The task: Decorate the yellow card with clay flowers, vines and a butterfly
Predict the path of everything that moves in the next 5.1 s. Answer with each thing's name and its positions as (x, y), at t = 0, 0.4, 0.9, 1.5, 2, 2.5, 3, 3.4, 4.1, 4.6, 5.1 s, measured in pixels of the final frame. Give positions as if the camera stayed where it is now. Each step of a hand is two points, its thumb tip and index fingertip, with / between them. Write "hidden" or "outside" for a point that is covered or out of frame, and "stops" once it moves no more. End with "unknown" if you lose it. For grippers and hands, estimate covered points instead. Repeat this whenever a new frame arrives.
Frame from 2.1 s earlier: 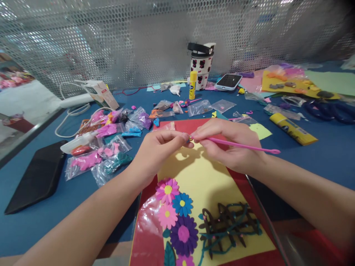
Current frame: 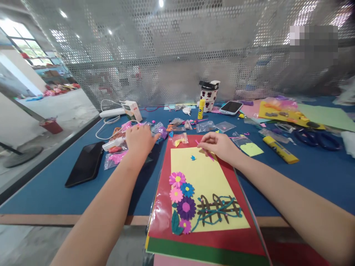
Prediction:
pink sculpting tool: (205, 151) hidden hidden hidden hidden (202, 142) stops
plastic bag of blue clay: (158, 131) (159, 129) (193, 143) (195, 144) (196, 145) (165, 132) (169, 134) (161, 129) (164, 137) stops
left hand: (162, 134)/(153, 133) (160, 131)/(160, 124) (194, 145)/(195, 140) (197, 146)/(198, 143) (196, 145)/(197, 144) (166, 130)/(168, 128) (170, 132)/(171, 130) (164, 129)/(160, 124) (194, 145)/(194, 141) (190, 140)/(192, 138) (200, 148)/(195, 152)
right hand: (198, 145)/(200, 145) (200, 144)/(197, 146) (199, 146)/(193, 149) (200, 148)/(193, 150) (200, 149)/(196, 152) (206, 135)/(202, 131) (210, 132)/(209, 129) (214, 129)/(215, 133) (204, 134)/(194, 148) (201, 138)/(190, 142) (201, 149)/(193, 146)

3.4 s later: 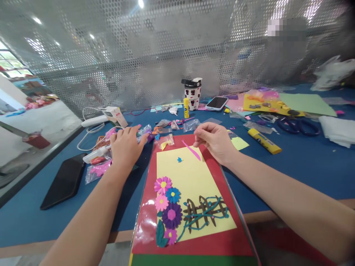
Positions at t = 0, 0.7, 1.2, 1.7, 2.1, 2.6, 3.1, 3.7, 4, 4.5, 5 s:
plastic bag of blue clay: (144, 135) (142, 145) stops
left hand: (147, 135)/(142, 129) (175, 149)/(174, 145) (171, 144)/(173, 142) (180, 152)/(177, 157) (181, 154)/(181, 157) (177, 147)/(178, 156) (181, 150)/(182, 154) (180, 147)/(177, 150) (182, 149)/(178, 157) (181, 149)/(179, 158) (180, 149)/(180, 155)
right hand: (192, 131)/(196, 134) (183, 137)/(176, 152) (181, 141)/(172, 146) (182, 153)/(173, 151) (182, 154)/(176, 151) (183, 150)/(177, 149) (184, 151)/(177, 149) (187, 147)/(177, 136) (181, 150)/(177, 150) stops

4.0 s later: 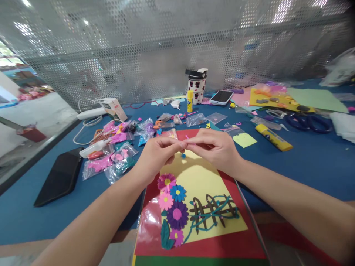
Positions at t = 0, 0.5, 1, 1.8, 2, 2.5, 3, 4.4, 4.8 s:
left hand: (188, 144)/(183, 153) (187, 144)/(184, 154) (186, 144)/(185, 150) (188, 145)/(186, 153) (187, 144)/(186, 151) (189, 146)/(187, 153) (188, 146)/(188, 145) (189, 145)/(190, 150) (189, 150)/(185, 136)
right hand: (188, 145)/(183, 145) (189, 146)/(184, 145) (189, 147)/(185, 143) (190, 147)/(186, 145) (192, 145)/(189, 147) (189, 146)/(186, 143) (191, 145)/(189, 147) stops

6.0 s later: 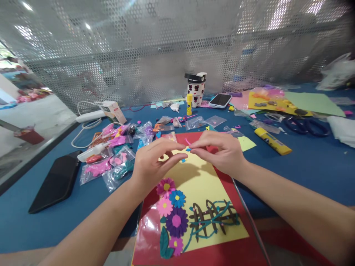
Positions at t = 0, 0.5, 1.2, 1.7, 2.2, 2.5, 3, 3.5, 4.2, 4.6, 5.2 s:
blue clay butterfly wing: (183, 160) (183, 160) (183, 160) (183, 160) (183, 160) (183, 160) (185, 158) (185, 153) (185, 151) (183, 149) (184, 148)
small blue clay piece: (189, 150) (188, 149) (188, 149) (189, 149) (188, 154) (188, 163) (190, 160) (189, 156) (189, 152) (189, 154) (185, 153)
left hand: (186, 153)/(185, 151) (188, 150)/(187, 155) (187, 152)/(187, 148) (187, 152)/(187, 147) (172, 142)/(175, 138) (181, 154)/(187, 153) (180, 156)/(183, 156) (181, 151)/(184, 152) (180, 150)/(183, 150) (178, 147)/(181, 148) (180, 148)/(183, 145)
right hand: (192, 149)/(190, 150) (189, 151)/(186, 149) (191, 148)/(189, 150) (192, 149)/(189, 151) (190, 155)/(188, 155) (189, 163)/(187, 163) (192, 159)/(190, 160) (192, 158)/(188, 156) (192, 153)/(189, 152) (191, 155)/(188, 154) (187, 154)/(184, 152)

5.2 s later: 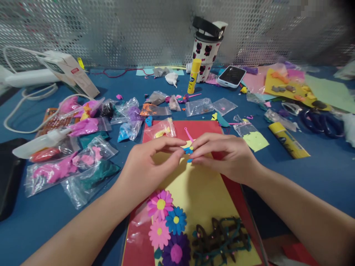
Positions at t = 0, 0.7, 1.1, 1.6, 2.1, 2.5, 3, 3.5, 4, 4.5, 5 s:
blue clay butterfly wing: (188, 151) (183, 152) (184, 157) (186, 160) (188, 161) (189, 163) (189, 163) (189, 162) (189, 157) (185, 150) (183, 150)
left hand: (182, 152)/(186, 145) (181, 145)/(183, 145) (186, 148)/(185, 147) (190, 151)/(190, 153) (192, 153)/(191, 150) (193, 153)/(191, 151) (193, 153)/(190, 152) (193, 154)/(190, 151) (192, 151)/(190, 150) (187, 148)/(184, 145) (184, 144)/(183, 145)
right hand: (193, 162)/(190, 161) (198, 159)/(195, 158) (198, 161)/(195, 160) (196, 166)/(193, 165) (194, 166)/(194, 168) (193, 165)/(193, 168) (192, 165)/(194, 160) (194, 164)/(193, 155) (190, 160)/(194, 157) (195, 150)/(195, 153) (196, 145)/(196, 150)

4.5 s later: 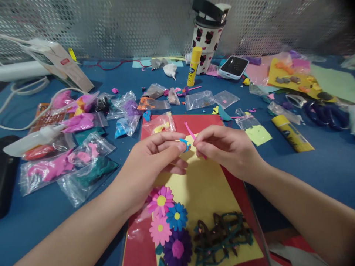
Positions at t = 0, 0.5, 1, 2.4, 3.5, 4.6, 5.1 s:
blue clay butterfly wing: (185, 145) (183, 146) (191, 146) (188, 145) (190, 151) (187, 169) (187, 169)
plastic bag of yellow clay: (161, 125) (161, 125) (161, 125) (161, 125) (163, 125) (183, 136) (181, 140)
left hand: (187, 143)/(184, 140) (184, 139)/(183, 140) (180, 133)/(186, 136) (187, 143)/(186, 141) (168, 125)/(172, 124) (183, 142)/(180, 142) (187, 144)/(183, 141)
right hand: (196, 145)/(196, 148) (197, 140)/(196, 145) (191, 147)/(193, 148) (191, 147)/(191, 149) (191, 150)/(191, 153) (193, 141)/(183, 142) (189, 151)/(188, 153)

